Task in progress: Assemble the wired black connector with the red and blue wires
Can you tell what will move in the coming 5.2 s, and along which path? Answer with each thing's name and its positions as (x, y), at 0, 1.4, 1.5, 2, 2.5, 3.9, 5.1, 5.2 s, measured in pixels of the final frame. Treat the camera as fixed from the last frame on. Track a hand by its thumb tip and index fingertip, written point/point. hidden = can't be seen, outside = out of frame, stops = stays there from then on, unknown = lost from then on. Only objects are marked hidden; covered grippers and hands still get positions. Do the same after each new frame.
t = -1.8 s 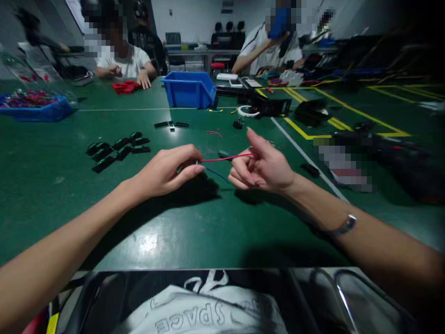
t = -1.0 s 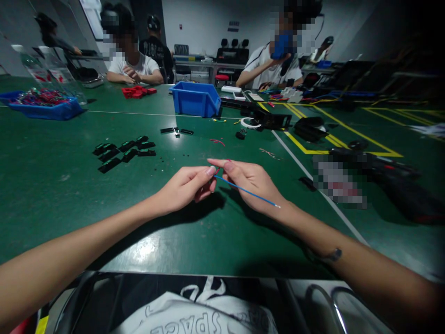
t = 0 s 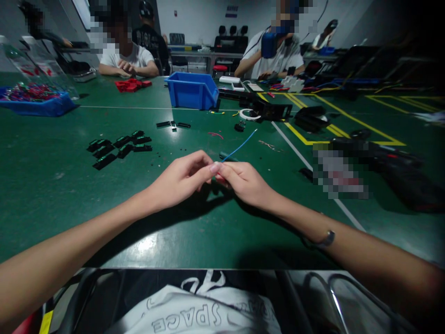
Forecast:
red wire: (220, 177) hidden hidden (223, 166) (223, 169) hidden (218, 175) (216, 173)
left hand: (221, 168)/(213, 175) (218, 184)/(213, 178) (216, 183)/(205, 185) (222, 166)/(212, 193) (216, 169)/(209, 187) (217, 166)/(207, 185) (211, 179)/(207, 167) (213, 184)/(205, 171)

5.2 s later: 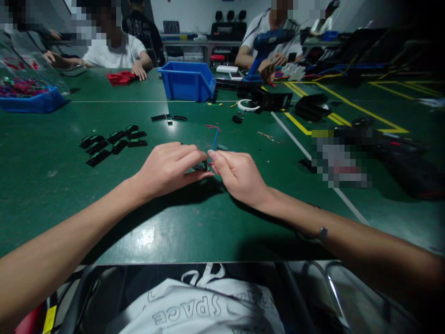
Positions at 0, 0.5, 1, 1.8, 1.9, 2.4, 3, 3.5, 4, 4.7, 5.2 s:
small circuit board connector with blue wire: (205, 165) (212, 166) (206, 165) (211, 161) (209, 161) (207, 162) (201, 162) (208, 151) (206, 159) (209, 159) (205, 161)
red wire: (212, 166) (217, 157) (216, 159) hidden hidden hidden hidden hidden hidden hidden hidden
left hand: (209, 178)/(201, 164) (216, 158)/(203, 182) (206, 160)/(203, 176) (215, 181)/(209, 162) (212, 173)/(208, 154) (210, 167)/(204, 164) (205, 156)/(194, 170) (210, 161)/(205, 152) (208, 162)/(201, 170) (211, 160)/(202, 175) (207, 155)/(204, 174)
right hand: (210, 154)/(218, 174) (210, 161)/(217, 176) (208, 162)/(213, 174) (211, 151)/(218, 170) (210, 152)/(217, 171) (209, 155)/(208, 173) (203, 158)/(205, 169) (208, 153)/(207, 163) stops

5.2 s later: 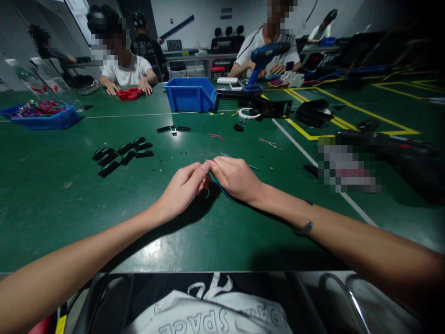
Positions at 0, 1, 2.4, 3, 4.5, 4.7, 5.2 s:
left hand: (210, 166)/(208, 183) (210, 163)/(211, 175) (210, 166)/(207, 187) (214, 169)/(207, 184) (207, 181)/(215, 171) (209, 182)/(212, 174) (215, 168)/(210, 175)

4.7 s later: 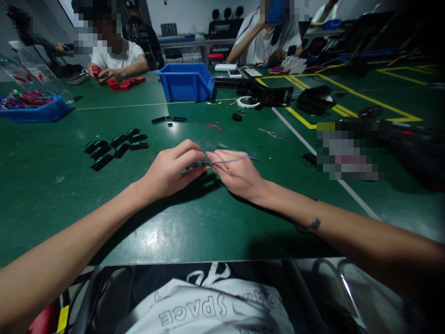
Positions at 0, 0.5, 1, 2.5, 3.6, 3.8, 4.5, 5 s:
small circuit board connector with blue wire: (207, 164) (209, 164) (210, 163) (191, 146) (200, 156) (208, 158) (209, 165) (209, 160)
red wire: hidden hidden hidden (217, 152) (233, 152) hidden hidden hidden
left hand: (205, 173)/(208, 164) (211, 157)/(206, 165) (216, 160)/(208, 161) (196, 145)/(187, 158) (205, 152)/(195, 166) (210, 159)/(198, 169) (214, 175)/(204, 173) (209, 172)/(204, 167)
right hand: (208, 160)/(210, 171) (210, 154)/(213, 168) (209, 155)/(214, 166) (216, 145)/(219, 160) (231, 138)/(231, 139) (216, 161)/(211, 159) (214, 166)/(216, 174) (215, 165)/(213, 167)

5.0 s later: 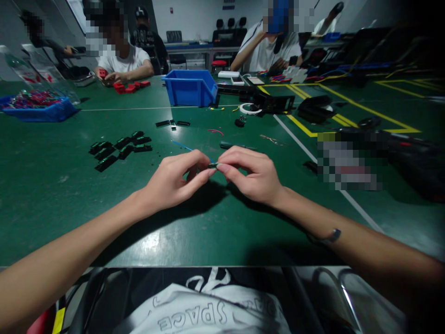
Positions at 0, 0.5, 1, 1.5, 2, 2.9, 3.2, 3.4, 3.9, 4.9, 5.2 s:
right hand: (219, 170)/(217, 172) (221, 174)/(215, 175) (219, 177)/(215, 175) (219, 178)/(217, 175) (220, 176)/(216, 175) (221, 176)/(217, 177) (221, 176)/(217, 176) (221, 180)/(218, 176) (229, 171)/(218, 173) (216, 172)/(216, 173) (215, 173)/(216, 174)

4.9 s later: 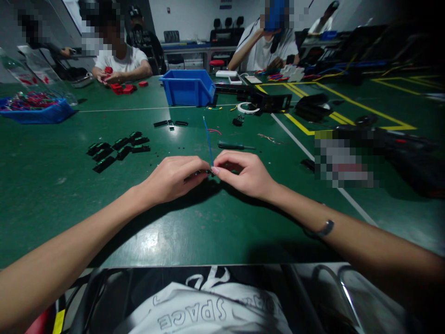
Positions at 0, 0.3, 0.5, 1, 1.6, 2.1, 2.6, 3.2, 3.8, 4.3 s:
small circuit board connector with blue wire: (211, 171) (209, 172) (209, 171) (208, 172) (207, 168) (207, 168) (207, 167) (208, 165) (202, 160) (202, 162)
left hand: (205, 176)/(208, 173) (209, 183)/(207, 172) (208, 181)/(207, 174) (207, 182)/(210, 175) (207, 174)/(209, 168) (209, 169)/(211, 166) (205, 151)/(213, 170) (212, 157)/(213, 176) (205, 151)/(204, 168) (206, 152)/(200, 172)
right hand: (213, 171)/(213, 172) (213, 172)/(213, 173) (212, 174)/(213, 174) (212, 176)/(214, 174) (217, 163)/(217, 167) (220, 157)/(219, 164) (220, 160)/(219, 165) (221, 155)/(219, 160) (221, 157)/(227, 168) (216, 164)/(212, 162)

